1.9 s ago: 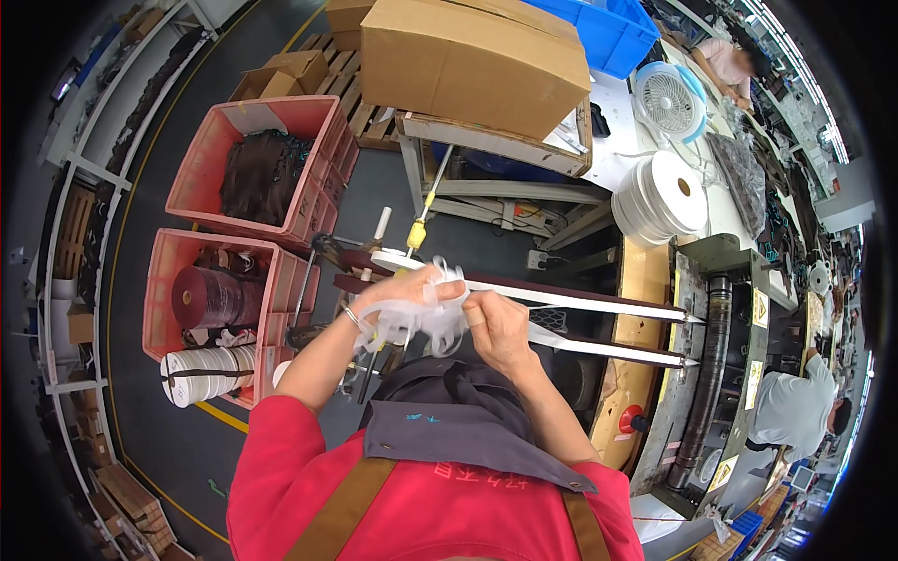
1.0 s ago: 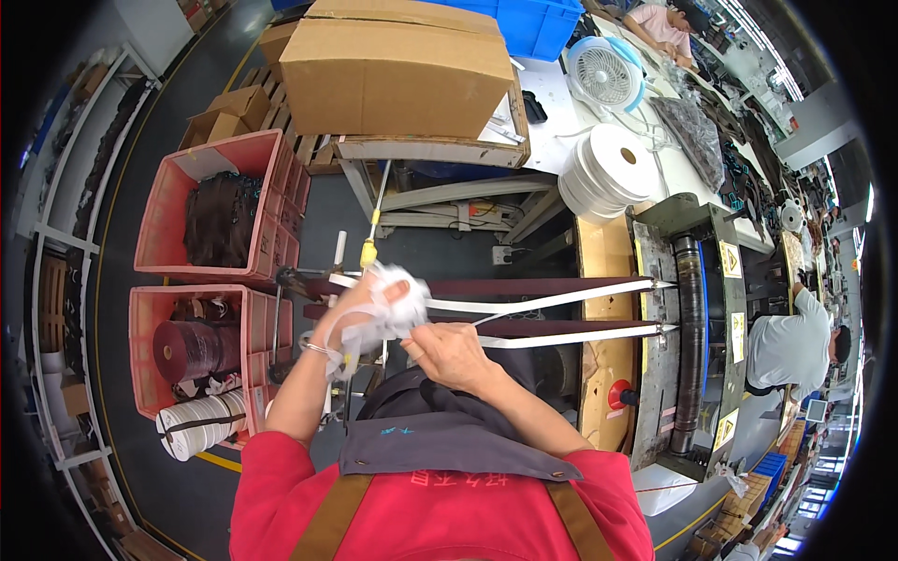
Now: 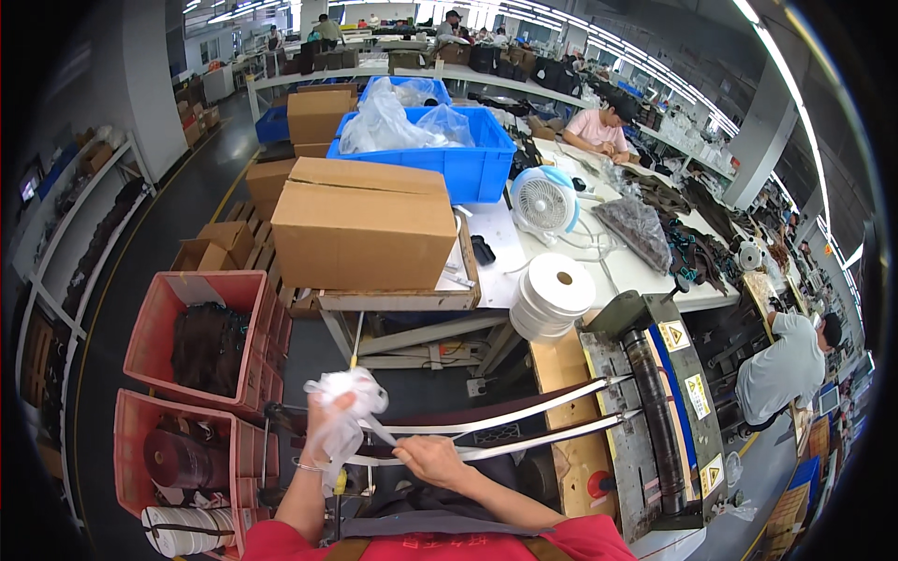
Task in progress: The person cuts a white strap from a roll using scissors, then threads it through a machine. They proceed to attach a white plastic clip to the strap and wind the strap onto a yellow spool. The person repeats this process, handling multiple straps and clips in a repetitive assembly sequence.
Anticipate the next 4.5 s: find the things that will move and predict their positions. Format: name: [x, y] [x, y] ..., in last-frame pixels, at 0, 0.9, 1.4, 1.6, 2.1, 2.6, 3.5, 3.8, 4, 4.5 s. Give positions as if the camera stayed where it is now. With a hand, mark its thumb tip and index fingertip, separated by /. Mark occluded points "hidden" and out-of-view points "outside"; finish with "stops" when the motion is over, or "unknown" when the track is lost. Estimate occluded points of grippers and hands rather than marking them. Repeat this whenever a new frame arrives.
bundle of translucent white tape backing: [345, 407] [346, 443] [380, 465] [381, 473] [355, 409] [382, 474] [379, 452] [362, 470] [361, 484] [350, 484]
left hand: [352, 393]/[355, 379] [332, 416]/[356, 413] [396, 429]/[406, 439] [386, 455]/[409, 454] [367, 394]/[375, 381] [407, 459]/[417, 451] [345, 463]/[354, 448] [379, 543]/[387, 536] outside outside
right hand: [397, 451]/[403, 448] [400, 436]/[404, 436] [395, 429]/[401, 430] [409, 423]/[407, 425] [400, 445]/[405, 440] [395, 436]/[403, 438] [384, 455]/[382, 421] [362, 484]/[352, 451] [365, 488]/[356, 455] [351, 489]/[339, 453]

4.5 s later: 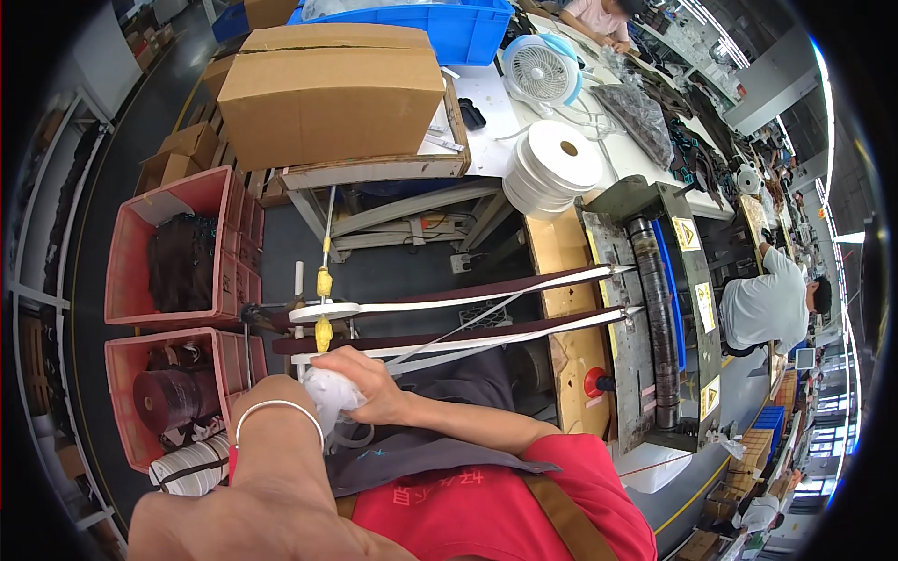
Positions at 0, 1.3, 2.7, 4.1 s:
bundle of translucent white tape backing: [333, 397] [353, 349] [363, 378] [349, 334]
right hand: [335, 402]/[316, 362] [359, 353]/[362, 296] [352, 330]/[365, 321] [369, 352]/[385, 352]

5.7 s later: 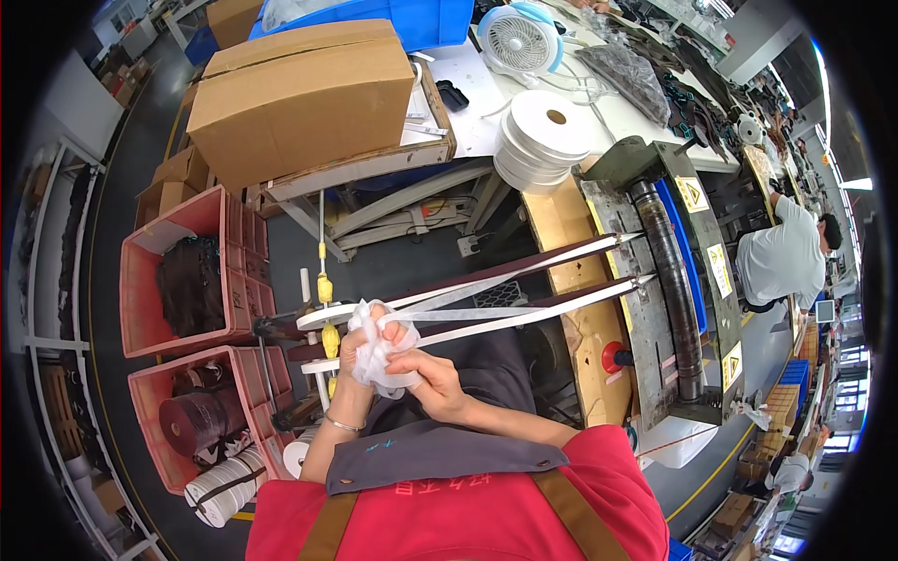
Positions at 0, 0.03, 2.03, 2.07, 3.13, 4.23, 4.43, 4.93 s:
bundle of translucent white tape backing: [380, 349] [380, 348] [340, 331] [334, 323] [333, 312] [383, 375] [369, 369] [350, 372]
left hand: [362, 324]/[372, 325] [362, 324]/[370, 323] [311, 302]/[342, 293] [313, 296]/[338, 288] [318, 282]/[335, 277] [392, 361]/[408, 346] [371, 341]/[392, 332] [338, 343]/[358, 338]
right hand: [406, 377]/[389, 368] [409, 375]/[391, 366] [410, 316]/[412, 316] [410, 319]/[412, 319] [405, 331]/[412, 329] [387, 313]/[389, 313] [392, 323]/[392, 316] [401, 336]/[405, 307]

